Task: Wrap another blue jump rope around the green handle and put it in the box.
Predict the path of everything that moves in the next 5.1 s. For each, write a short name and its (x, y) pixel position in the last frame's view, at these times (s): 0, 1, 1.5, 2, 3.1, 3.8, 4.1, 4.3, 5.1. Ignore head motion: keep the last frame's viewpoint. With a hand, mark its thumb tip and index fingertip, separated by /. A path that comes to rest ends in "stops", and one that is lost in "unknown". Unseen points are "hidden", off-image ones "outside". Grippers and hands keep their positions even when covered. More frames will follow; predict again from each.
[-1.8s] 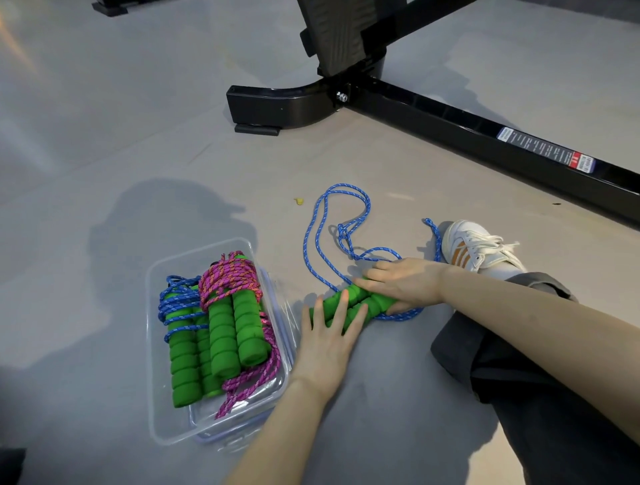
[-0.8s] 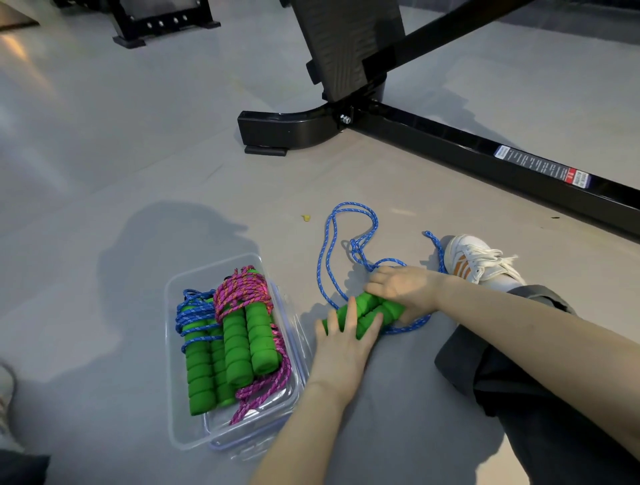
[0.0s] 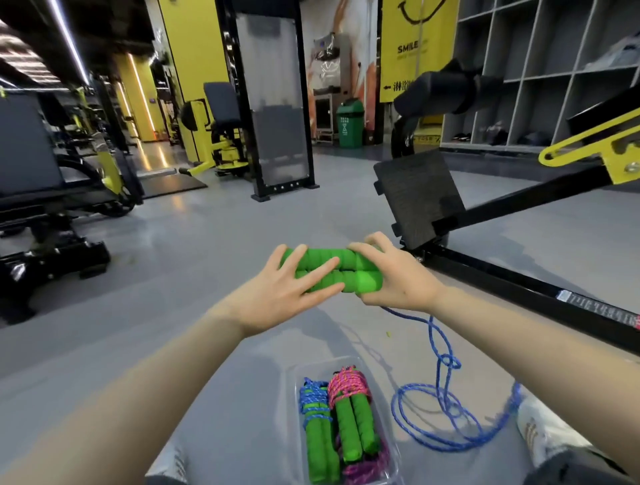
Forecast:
blue jump rope with green handles: (335, 270) (235, 251) (154, 244) (102, 266) (284, 241) (312, 234) (298, 231) (289, 239) (323, 278)
left hand: (292, 286)/(334, 274) (196, 277)/(235, 252) (114, 283)/(153, 248) (87, 302)/(109, 268) (242, 263)/(281, 242) (267, 263)/(307, 237) (255, 261)/(293, 233) (246, 265)/(287, 239) (289, 283)/(321, 280)
right hand: (362, 291)/(348, 245) (372, 261)/(372, 274) (353, 245)/(353, 248) (391, 285)/(395, 296) (315, 270)/(311, 250) (368, 244)/(367, 254) (342, 249)/(337, 268) (332, 260)/(334, 280) (333, 240)/(351, 259)

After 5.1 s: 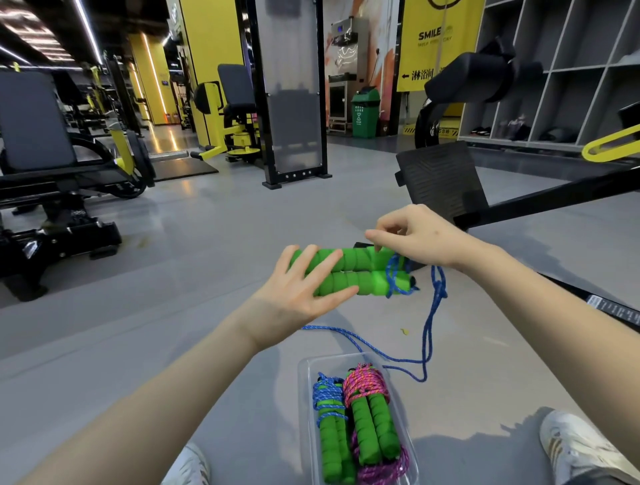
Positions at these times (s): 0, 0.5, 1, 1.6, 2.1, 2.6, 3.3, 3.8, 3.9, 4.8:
blue jump rope with green handles: (352, 272) (390, 279) (370, 261) (316, 247) (306, 260) (386, 290) (321, 235) (309, 242) (311, 246) (395, 255)
left hand: (315, 276)/(349, 274) (349, 284)/(383, 281) (316, 264)/(362, 256) (270, 272)/(313, 242) (260, 283)/(306, 257) (334, 291)/(380, 289) (271, 261)/(320, 229) (263, 271)/(307, 238) (263, 275)/(310, 242) (348, 256)/(386, 252)
right hand: (365, 231)/(383, 252) (393, 225)/(401, 253) (402, 253)/(399, 256) (353, 256)/(343, 284) (357, 260)/(379, 278) (389, 230)/(430, 243) (360, 258)/(351, 280) (373, 258)/(385, 279) (377, 244)/(391, 270) (416, 238)/(425, 255)

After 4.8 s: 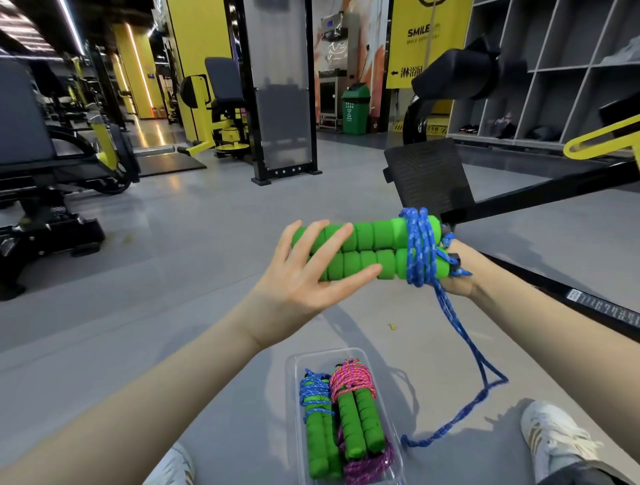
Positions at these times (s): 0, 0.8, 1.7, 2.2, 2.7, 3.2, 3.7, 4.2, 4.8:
blue jump rope with green handles: (378, 250) (286, 231) (367, 280) (358, 216) (313, 231) (299, 253) (368, 297) (367, 224) (313, 229)
left hand: (330, 252)/(369, 247) (248, 263)/(285, 229) (326, 282)/(363, 280) (305, 243)/(350, 217) (272, 263)/(311, 227) (248, 283)/(297, 250) (324, 297)/(363, 296) (308, 249)/(357, 224) (280, 261)/(314, 227)
right hand: (400, 233)/(408, 251) (349, 254)/(355, 278) (408, 212)/(416, 231) (371, 229)/(392, 241) (356, 251)/(355, 268) (354, 260)/(368, 283) (389, 230)/(399, 237) (397, 240)/(403, 248) (358, 256)/(353, 253)

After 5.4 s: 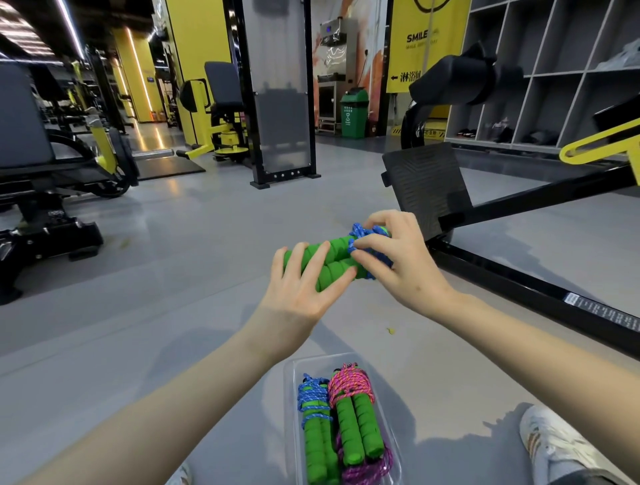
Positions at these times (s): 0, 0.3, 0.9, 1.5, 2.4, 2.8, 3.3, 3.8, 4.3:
blue jump rope with green handles: (336, 259) (342, 259) (342, 256) (338, 250) (335, 277) (338, 309) (322, 380) (308, 381) (312, 407)
left hand: (309, 270)/(342, 256) (318, 268)/(344, 261) (318, 267)/(345, 258) (320, 260)/(338, 255) (319, 282)/(332, 282) (311, 329)/(337, 315) (296, 413)/(320, 390) (279, 377)/(288, 378) (293, 392)/(303, 391)
right hand: (355, 249)/(355, 251) (355, 256)/(366, 258) (367, 246)/(373, 227) (370, 241)/(357, 232) (348, 283)/(344, 254) (375, 312)/(356, 294) (349, 394)/(320, 356) (340, 426)/(313, 381) (304, 459)/(311, 415)

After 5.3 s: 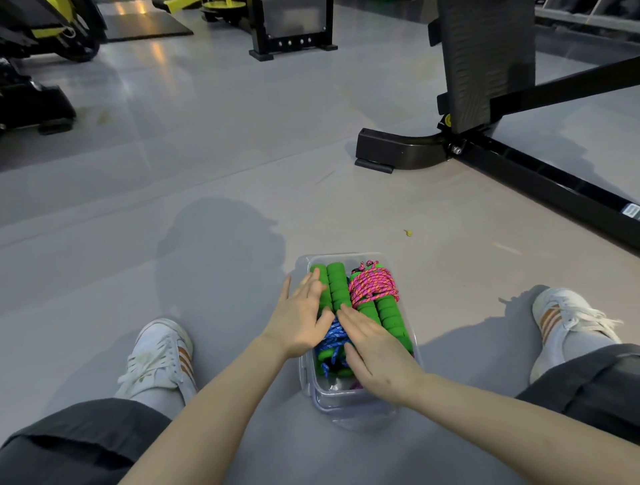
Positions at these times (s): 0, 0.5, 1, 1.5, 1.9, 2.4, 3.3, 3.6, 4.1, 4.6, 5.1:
blue jump rope with green handles: (331, 312) (334, 303) (335, 306) (332, 320) (335, 325) (296, 293) stops
transparent plastic box: (359, 325) (359, 325) (359, 325) (359, 325) (359, 325) (359, 325) (357, 343) (330, 318) (329, 305) (230, 304) (260, 316)
left hand: (329, 304)/(321, 276) (358, 294)/(337, 262) (354, 303)/(342, 266) (355, 324)/(342, 283) (358, 326)/(346, 292) (340, 318)/(326, 288) (355, 423)/(373, 362) (278, 359)/(320, 343) (312, 333)/(278, 286) (229, 334)/(183, 301) (262, 346)/(223, 327)
right hand: (342, 344)/(335, 310) (360, 299)/(358, 265) (361, 296)/(362, 266) (366, 314)/(365, 282) (360, 314)/(361, 286) (394, 312)/(403, 288) (373, 274)/(342, 244) (390, 274)/(374, 249) (400, 313)/(388, 290) (310, 290)/(295, 278) (338, 318)/(328, 300)

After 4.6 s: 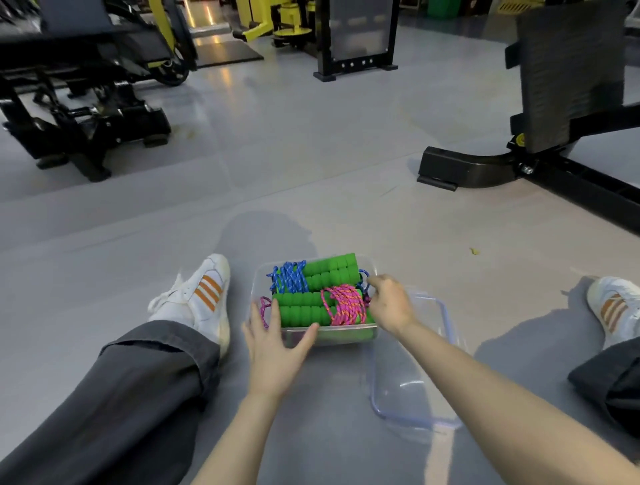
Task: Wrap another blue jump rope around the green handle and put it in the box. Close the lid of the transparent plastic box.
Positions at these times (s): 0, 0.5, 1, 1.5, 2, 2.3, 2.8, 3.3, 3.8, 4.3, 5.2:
transparent plastic box: (316, 300) (338, 315) (374, 326) stops
transparent box lid with blue seal: (415, 360) (415, 360) (415, 360) (520, 381) (540, 381) (583, 301) (382, 313) (388, 307) (385, 312) (378, 319) (377, 310)
left hand: (315, 326)/(272, 294) (342, 341)/(301, 322) (429, 393)/(403, 339) (520, 447)/(490, 407) outside/(520, 416) (528, 387)/(556, 358) (311, 358)/(342, 342) (340, 314)/(329, 307) (358, 314)/(333, 288) (381, 339)/(362, 298) (391, 352)/(365, 297)
right hand: (381, 296)/(366, 284) (406, 325)/(395, 308) (472, 365)/(458, 331) (533, 392)/(518, 368) (559, 369)/(556, 359) (602, 286)/(601, 272) (408, 328)/(417, 330) (419, 318)/(455, 310) (439, 300)/(463, 298) (428, 315)/(458, 311) (389, 301)/(393, 271)

